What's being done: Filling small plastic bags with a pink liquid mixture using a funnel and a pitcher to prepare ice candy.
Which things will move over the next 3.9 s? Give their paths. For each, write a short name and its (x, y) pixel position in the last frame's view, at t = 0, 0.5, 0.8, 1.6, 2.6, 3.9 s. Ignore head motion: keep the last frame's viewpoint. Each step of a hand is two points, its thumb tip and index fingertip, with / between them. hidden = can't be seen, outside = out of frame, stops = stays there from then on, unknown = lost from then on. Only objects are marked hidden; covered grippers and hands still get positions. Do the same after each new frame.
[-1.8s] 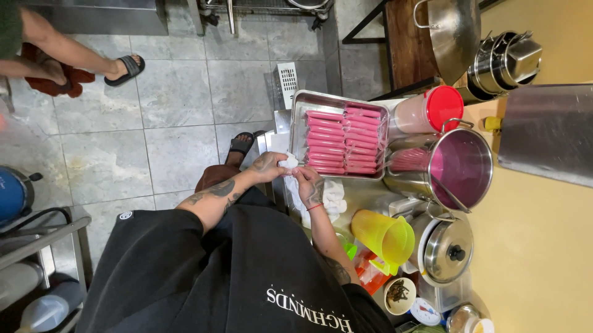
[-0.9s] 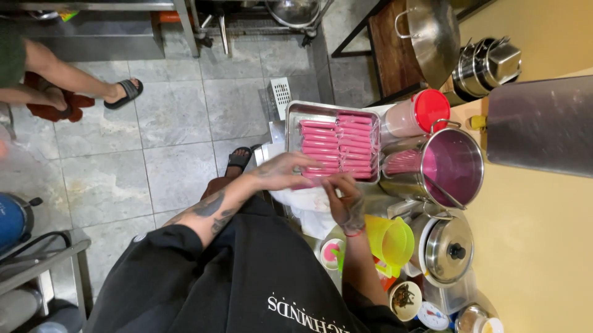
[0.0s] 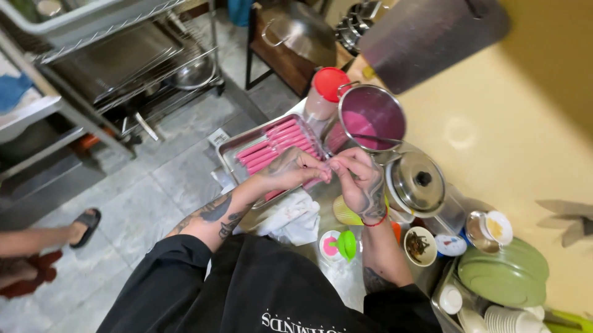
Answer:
pink filled ice candy bag: (316, 179) (351, 194) (353, 188) (321, 155) (244, 143) (301, 146)
left hand: (327, 177)/(331, 177) (372, 183)/(373, 183) (373, 189)/(375, 186) (330, 132)/(332, 126) (228, 109)/(229, 102) (301, 151)/(302, 145)
right hand: (333, 161)/(328, 163) (379, 165)/(373, 168) (391, 169)/(385, 169) (313, 171)/(330, 154) (259, 138)/(252, 162) (309, 139)/(314, 143)

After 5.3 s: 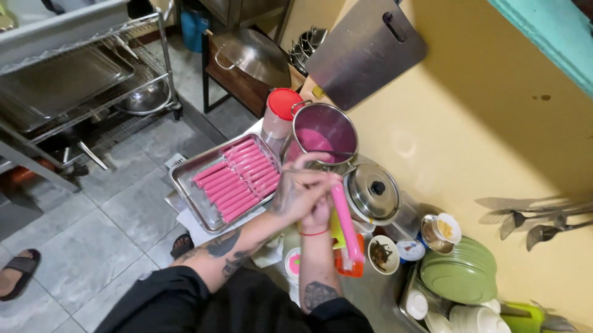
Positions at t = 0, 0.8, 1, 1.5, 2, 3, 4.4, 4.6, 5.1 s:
pink filled ice candy bag: (347, 222) (317, 207) (309, 203) (291, 194) (280, 230) (283, 239) (291, 246) stops
left hand: (336, 179)/(337, 182) (275, 188)/(271, 181) (282, 179)/(282, 175) (292, 189)/(293, 187) (289, 220)/(291, 219) (260, 245)/(281, 237) (271, 254)/(290, 245) (285, 245)/(295, 243) (292, 240)/(293, 235)
right hand: (310, 198)/(309, 199) (274, 194)/(273, 187) (281, 190)/(278, 182) (291, 196)/(291, 200) (290, 223)/(291, 225) (283, 235)/(286, 238) (294, 240)/(296, 241) (297, 237)/(296, 238) (298, 236)/(297, 237)

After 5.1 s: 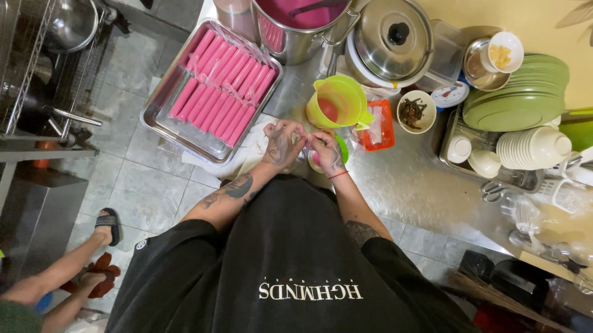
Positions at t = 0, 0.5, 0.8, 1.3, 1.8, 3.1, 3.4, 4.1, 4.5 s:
pink filled ice candy bag: (308, 144) (308, 139) (303, 140) (294, 137) (314, 129) (298, 140) (293, 140) (282, 142) (193, 89)
left hand: (304, 140)/(302, 136) (302, 132)/(295, 128) (302, 133)/(294, 127) (296, 134)/(286, 127) (298, 108)/(300, 112) (300, 126)/(302, 127) (287, 139)/(302, 125) (294, 148)/(279, 115) (215, 97)/(204, 91)
right hand: (309, 132)/(309, 133) (307, 133)/(306, 128) (304, 135)/(302, 133) (293, 141)/(296, 139) (305, 123)/(310, 118) (294, 134)/(297, 136) (294, 145)/(293, 143) (301, 126)/(300, 125) (283, 112)/(282, 103)

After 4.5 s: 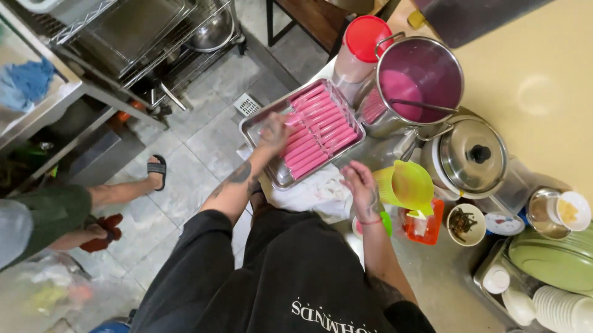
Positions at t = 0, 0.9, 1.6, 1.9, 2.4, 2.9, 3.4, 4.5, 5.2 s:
pink filled ice candy bag: (285, 120) (279, 110) (268, 118) (275, 112) stops
white cloth: (317, 192) (317, 192) (317, 192) (317, 192) (317, 192) (317, 192) (317, 192) (317, 192) (329, 188)
left hand: (296, 133)/(292, 125) (278, 122)/(280, 110) (282, 132)/(284, 124) (282, 136)/(287, 126) (292, 148)/(301, 137) (294, 153)/(304, 140) (287, 156)/(300, 143) (287, 124)/(268, 110) (319, 200)/(333, 198)
right hand: (351, 170)/(352, 163) (332, 209)/(342, 193) (331, 207)/(334, 200) (334, 209)/(337, 202) (331, 214)/(341, 201) (329, 219)/(338, 207) (321, 218)/(331, 205) (329, 230)/(338, 220) (326, 221)/(332, 220)

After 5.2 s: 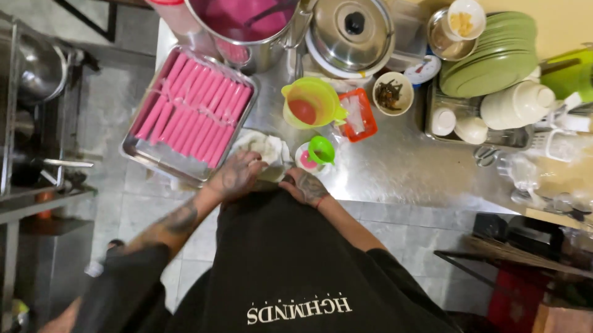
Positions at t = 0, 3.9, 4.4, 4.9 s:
white cloth: (262, 153) (245, 157) stops
metal ladle: (270, 12) (268, 22) (281, 20) (284, 18)
right hand: (278, 184)/(284, 178) (276, 4)/(282, 1) (296, 8)/outside (298, 3)/(306, 10)

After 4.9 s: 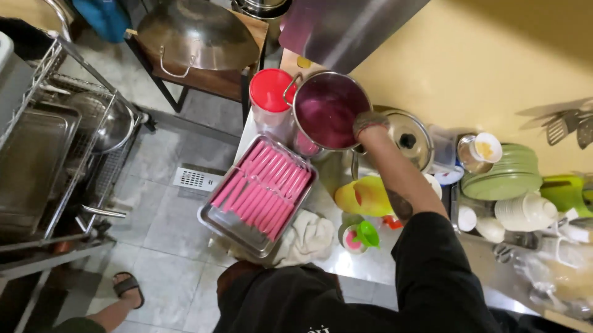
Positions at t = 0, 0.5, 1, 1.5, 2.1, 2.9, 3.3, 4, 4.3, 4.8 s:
steel stockpot of pink mixture: (330, 112) (321, 118) (323, 119) (326, 125) (379, 143) (452, 283) (421, 260) (413, 247) (415, 245) (417, 244)
metal ladle: (345, 130) (332, 132) (332, 134) (338, 135) (398, 151) (468, 274) (439, 251) (431, 236) (434, 234) (437, 231)
left hand: (181, 325)/(157, 314) (277, 106)/(262, 91) (293, 99)/(273, 84) (289, 111)/(274, 99) (302, 144)/(292, 106) (380, 289)/(366, 258) (366, 261)/(366, 256) (363, 246)/(363, 250) (365, 243)/(366, 248) (369, 243)/(370, 247)
right hand: (359, 122)/(362, 126) (351, 119)/(357, 122) (353, 131)/(370, 135) (361, 128)/(371, 129) (441, 145)/(465, 132) (499, 260)/(513, 246) (453, 227)/(470, 224) (439, 211)/(453, 219) (440, 204)/(463, 216) (440, 202)/(464, 212)

